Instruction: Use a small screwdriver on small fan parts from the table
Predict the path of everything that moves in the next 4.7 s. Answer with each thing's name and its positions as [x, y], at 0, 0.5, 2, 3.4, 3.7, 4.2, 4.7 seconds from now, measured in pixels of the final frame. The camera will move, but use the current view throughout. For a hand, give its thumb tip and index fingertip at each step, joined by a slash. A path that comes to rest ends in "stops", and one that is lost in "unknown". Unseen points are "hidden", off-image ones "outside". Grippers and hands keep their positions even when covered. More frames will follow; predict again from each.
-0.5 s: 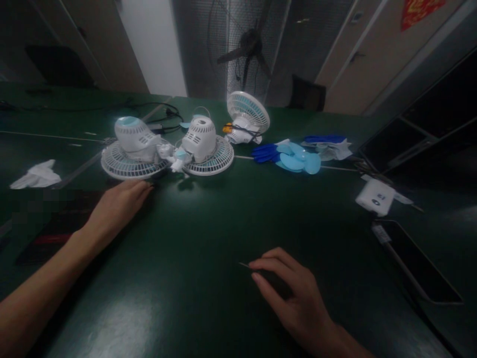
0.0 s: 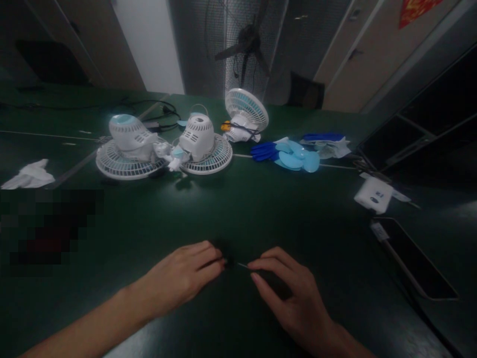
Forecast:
small black-handled screwdriver: [266, 275] [262, 282] [252, 279] [262, 274] stops
small black fan part with green circuit board: [227, 263] [224, 266] [222, 267] [151, 182] [151, 183] [143, 184] [143, 184]
left hand: [214, 268]/[224, 267] [221, 274]/[231, 262] [228, 290]/[234, 270] [146, 194]/[150, 181] [145, 191]/[149, 184] [130, 179]/[138, 173] [116, 183]/[130, 190]
right hand: [258, 275]/[250, 271] [256, 281]/[244, 276] [248, 282]/[235, 271] [257, 276]/[245, 268] stops

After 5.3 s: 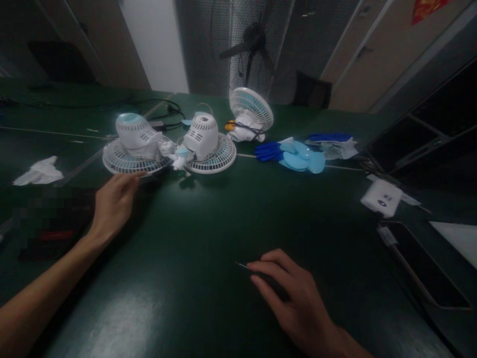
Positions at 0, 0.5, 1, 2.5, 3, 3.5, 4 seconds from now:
small black-handled screwdriver: [265, 275] [265, 275] [264, 275] [263, 286] [258, 285] [254, 291] [246, 286]
small black fan part with green circuit board: [148, 182] [154, 179] [155, 181] [228, 270] [226, 272] [226, 272] [222, 272]
left hand: [140, 182]/[146, 174] [151, 184]/[150, 175] [155, 185]/[153, 178] [228, 278]/[242, 255] stops
right hand: [260, 278]/[248, 269] [259, 277]/[247, 269] [259, 277]/[248, 270] [258, 285]/[246, 279] [252, 283]/[241, 277] [250, 287]/[237, 279] [242, 286]/[229, 279]

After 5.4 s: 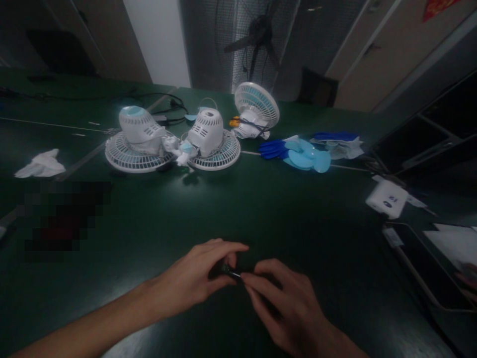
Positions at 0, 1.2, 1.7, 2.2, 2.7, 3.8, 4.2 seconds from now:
small black-handled screwdriver: [257, 288] [268, 281] [271, 278] [278, 281] [275, 285] [268, 317] [268, 329]
small black fan part with green circuit board: [227, 270] [167, 187] stops
left hand: [233, 283]/[249, 251] [163, 195]/[165, 174] [154, 195]/[162, 181] [150, 202]/[152, 179] [148, 214]/[153, 207] [152, 228]/[157, 220] [167, 235]/[176, 225]
right hand: [256, 287]/[242, 279] [265, 279]/[252, 270] [265, 277]/[256, 266] [270, 284]/[264, 270] [268, 291]/[263, 274] [258, 323]/[251, 309] [259, 332]/[251, 319]

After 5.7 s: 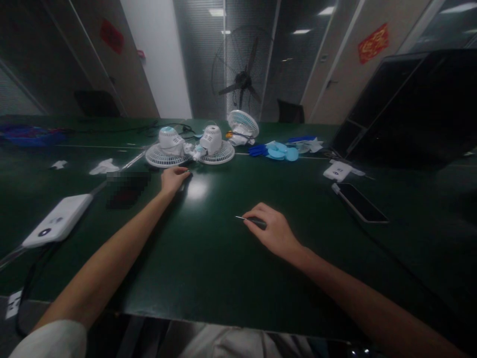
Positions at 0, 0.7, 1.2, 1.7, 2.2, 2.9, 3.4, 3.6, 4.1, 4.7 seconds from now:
small black-handled screwdriver: [253, 221] [255, 219] [256, 230] stops
small black fan part with green circuit board: [187, 176] [215, 194] [228, 223] [230, 224] [231, 225] [204, 192] [184, 178] stops
left hand: [189, 174]/[187, 170] [217, 199]/[220, 187] [234, 231]/[244, 212] [234, 233]/[244, 214] [236, 235]/[245, 217] [200, 194]/[207, 190] [179, 183]/[175, 181] [179, 183]/[175, 183] [185, 176]/[183, 176] [184, 175]/[183, 174]
right hand: [248, 223]/[244, 220] [249, 221]/[246, 216] [253, 234]/[248, 229] [254, 233]/[249, 231] [250, 234]/[245, 230] [252, 231]/[247, 224] stops

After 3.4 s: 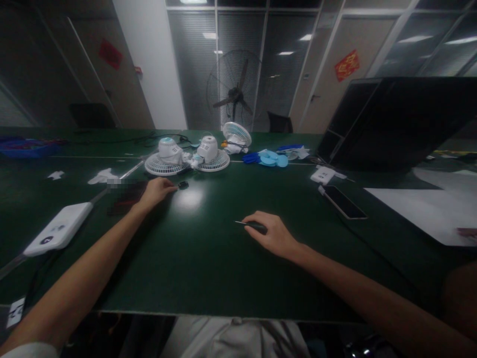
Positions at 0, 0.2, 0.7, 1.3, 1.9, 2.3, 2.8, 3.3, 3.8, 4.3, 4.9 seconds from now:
small black fan part with green circuit board: [183, 185] [183, 185] [184, 186] [184, 184] [230, 222] [229, 223] [232, 225] [205, 196] [182, 185] stops
left hand: [178, 189]/[174, 188] [179, 189]/[174, 190] [184, 183]/[181, 182] [184, 182]/[182, 181] [230, 228]/[239, 216] [228, 228]/[237, 216] [231, 234]/[241, 221] [201, 198]/[207, 191] [179, 190]/[180, 180] [177, 193]/[176, 190] [182, 183]/[179, 184]

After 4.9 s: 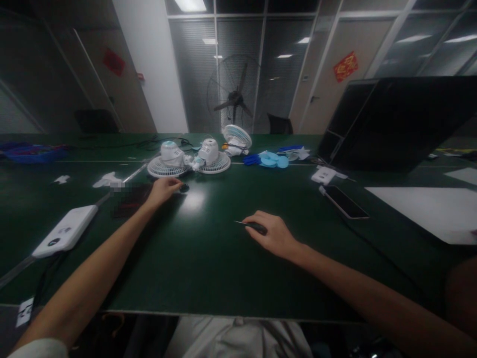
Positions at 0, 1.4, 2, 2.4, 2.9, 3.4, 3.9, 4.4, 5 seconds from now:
small black fan part with green circuit board: [184, 188] [229, 223] [232, 226] [216, 203] [176, 186] [177, 186] hidden hidden [178, 192]
left hand: [183, 185]/[181, 186] [230, 227]/[234, 223] [234, 234]/[238, 228] [215, 207]/[215, 206] [175, 186]/[173, 187] [175, 186]/[177, 184] [171, 191]/[181, 184] [172, 194]/[181, 188] [179, 193]/[179, 189]

